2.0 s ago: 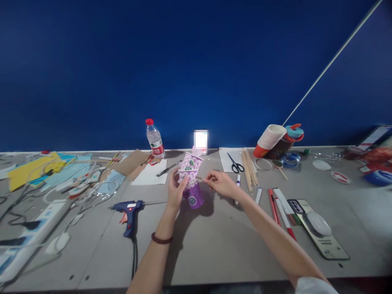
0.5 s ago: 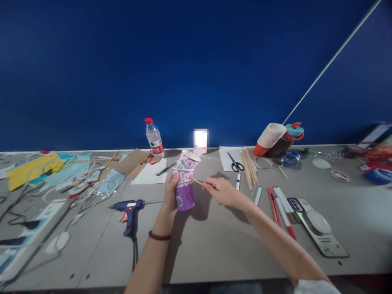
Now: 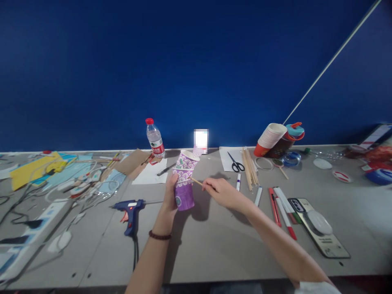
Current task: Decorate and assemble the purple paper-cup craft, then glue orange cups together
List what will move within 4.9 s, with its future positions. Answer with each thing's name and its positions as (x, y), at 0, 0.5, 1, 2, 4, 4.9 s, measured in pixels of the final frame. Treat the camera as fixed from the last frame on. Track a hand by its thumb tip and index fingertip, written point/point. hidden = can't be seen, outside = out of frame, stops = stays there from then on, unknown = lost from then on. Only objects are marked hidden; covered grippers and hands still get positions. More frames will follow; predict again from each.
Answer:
right hand: (206, 184)/(203, 193) (201, 187)/(202, 193) (207, 190)/(203, 190) (216, 183)/(208, 184) (214, 177)/(214, 178) (209, 176)/(210, 179)

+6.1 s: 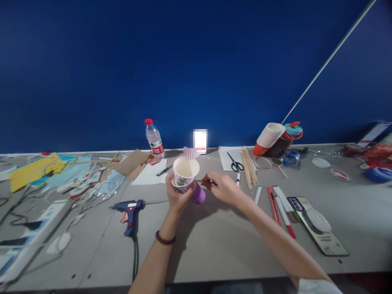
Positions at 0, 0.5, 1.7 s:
left hand: (193, 183)/(177, 174) (189, 181)/(177, 174) (184, 175)/(181, 168)
right hand: (207, 184)/(204, 185) (206, 183)/(201, 183) (207, 178)/(208, 179)

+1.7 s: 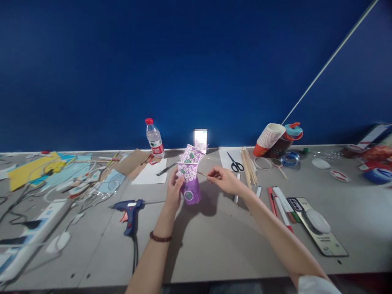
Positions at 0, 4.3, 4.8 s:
left hand: (184, 175)/(181, 168) (183, 175)/(191, 174) (182, 174)/(191, 174)

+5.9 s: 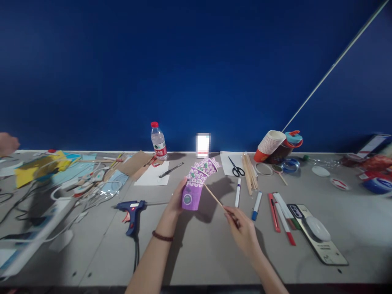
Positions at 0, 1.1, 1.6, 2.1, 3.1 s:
purple paper-cup craft with wooden stick: (197, 181) hidden hidden hidden (275, 180)
left hand: (188, 177)/(195, 178) (194, 179)/(202, 178) (196, 181)/(201, 180) (196, 182)/(200, 180) (199, 184)/(202, 182)

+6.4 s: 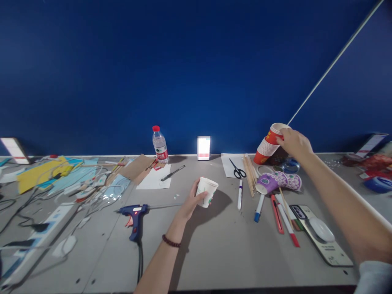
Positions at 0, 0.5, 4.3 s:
orange paper cup with yellow print: (275, 135) (227, 153) hidden
left hand: (209, 191)/(204, 178) (214, 208)/(213, 185) (188, 176)/(192, 172)
right hand: (278, 137)/(279, 134) (240, 153)/(236, 150) (253, 191)/(240, 186)

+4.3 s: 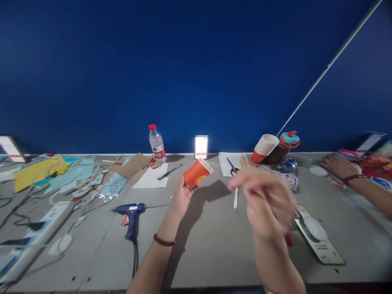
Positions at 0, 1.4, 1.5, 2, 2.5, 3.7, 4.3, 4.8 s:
orange paper cup with yellow print: hidden (215, 184) (216, 184) (212, 184) (211, 185) (206, 189) stops
orange paper cup with yellow print: (196, 174) (199, 185) (200, 185) (198, 189) (199, 197) (193, 207) stops
left hand: (184, 175)/(189, 171) (196, 185)/(193, 179) (197, 186)/(194, 180) (196, 190)/(192, 185) (194, 197)/(201, 183) (201, 191)/(200, 183) (199, 191)/(200, 179) (201, 192)/(196, 176)
right hand: (245, 193)/(231, 188) (221, 181)/(217, 183) (221, 180)/(217, 184) (216, 185)/(211, 187) (216, 185)/(214, 188) (212, 188)/(213, 192) (207, 193)/(208, 186) (210, 189)/(208, 191)

